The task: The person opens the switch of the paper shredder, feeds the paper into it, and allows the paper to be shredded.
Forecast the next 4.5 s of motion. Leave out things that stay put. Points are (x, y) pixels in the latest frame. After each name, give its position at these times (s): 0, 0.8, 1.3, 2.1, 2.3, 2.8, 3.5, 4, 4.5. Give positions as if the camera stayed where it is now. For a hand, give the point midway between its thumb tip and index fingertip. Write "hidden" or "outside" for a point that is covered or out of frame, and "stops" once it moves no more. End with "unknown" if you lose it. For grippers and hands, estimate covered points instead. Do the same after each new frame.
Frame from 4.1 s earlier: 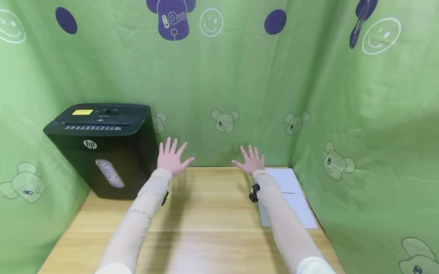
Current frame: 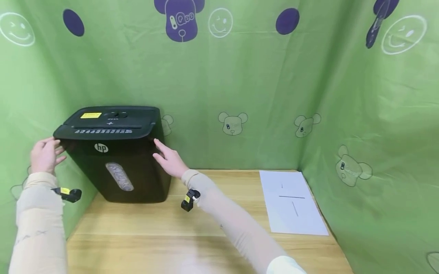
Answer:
black HP paper shredder: (118, 154) (136, 154) (153, 153) (188, 151) (199, 150) (214, 150) (220, 149) stops
left hand: (74, 137) (91, 143) (113, 143) (156, 139) (166, 138) (182, 137) (187, 129) (189, 130) unknown
right hand: (166, 146) (186, 143) (205, 143) (240, 143) (251, 143) (266, 142) (277, 129) (250, 96) unknown

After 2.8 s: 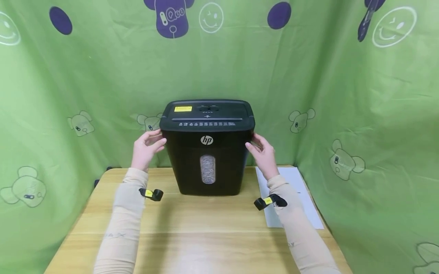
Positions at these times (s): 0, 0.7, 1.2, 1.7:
left hand: (175, 135) (180, 127) (183, 127) unknown
right hand: (260, 138) (271, 125) (243, 92) unknown

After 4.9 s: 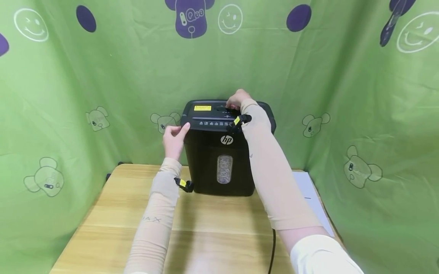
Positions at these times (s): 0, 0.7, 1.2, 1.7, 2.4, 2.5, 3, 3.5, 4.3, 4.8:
printed sheet of white paper: (310, 199) (310, 199) (310, 199) (310, 199) (310, 199) (310, 199) (310, 199) (310, 199) (298, 200) (299, 200)
left hand: (197, 126) (197, 126) (196, 126) (196, 126) (196, 127) (195, 127) (197, 144) (203, 173) (205, 187) (212, 197)
right hand: (239, 107) (259, 98) (282, 112) (295, 143) (291, 193) (291, 198) (294, 214) (294, 221) (293, 221) (300, 221)

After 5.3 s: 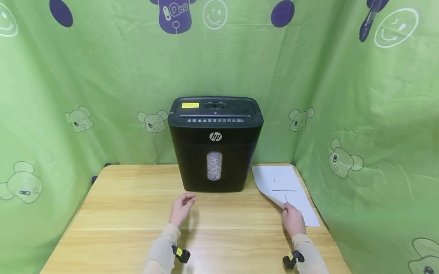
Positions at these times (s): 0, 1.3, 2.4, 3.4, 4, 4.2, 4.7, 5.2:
printed sheet of white paper: (284, 193) (291, 202) (263, 199) (245, 191) (224, 185) (214, 182) (200, 179) (208, 183)
left hand: (206, 196) (217, 188) (232, 182) (219, 177) (202, 165) (197, 161) (204, 156) (221, 159)
right hand: (295, 205) (336, 196) (313, 187) (293, 187) (282, 187) (282, 185) (266, 178) (245, 175)

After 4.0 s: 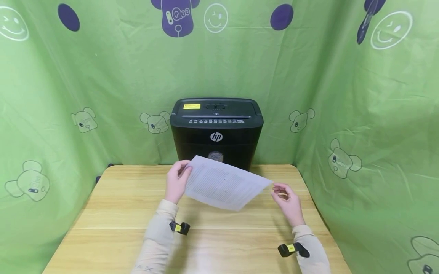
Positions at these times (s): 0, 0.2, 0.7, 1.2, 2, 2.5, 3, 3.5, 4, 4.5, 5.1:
printed sheet of white paper: (224, 183) (214, 180) (201, 176) (208, 180) (217, 182) (220, 179) (223, 176) (223, 171) (222, 164) (223, 147) hidden
left hand: (203, 164) (198, 160) (205, 155) (221, 159) (210, 153) (188, 154) (196, 166) (207, 174) (205, 168) (203, 152) unknown
right hand: (282, 187) (282, 185) (266, 178) (245, 175) (251, 179) (256, 179) (259, 176) (259, 173) (258, 167) (263, 152) unknown

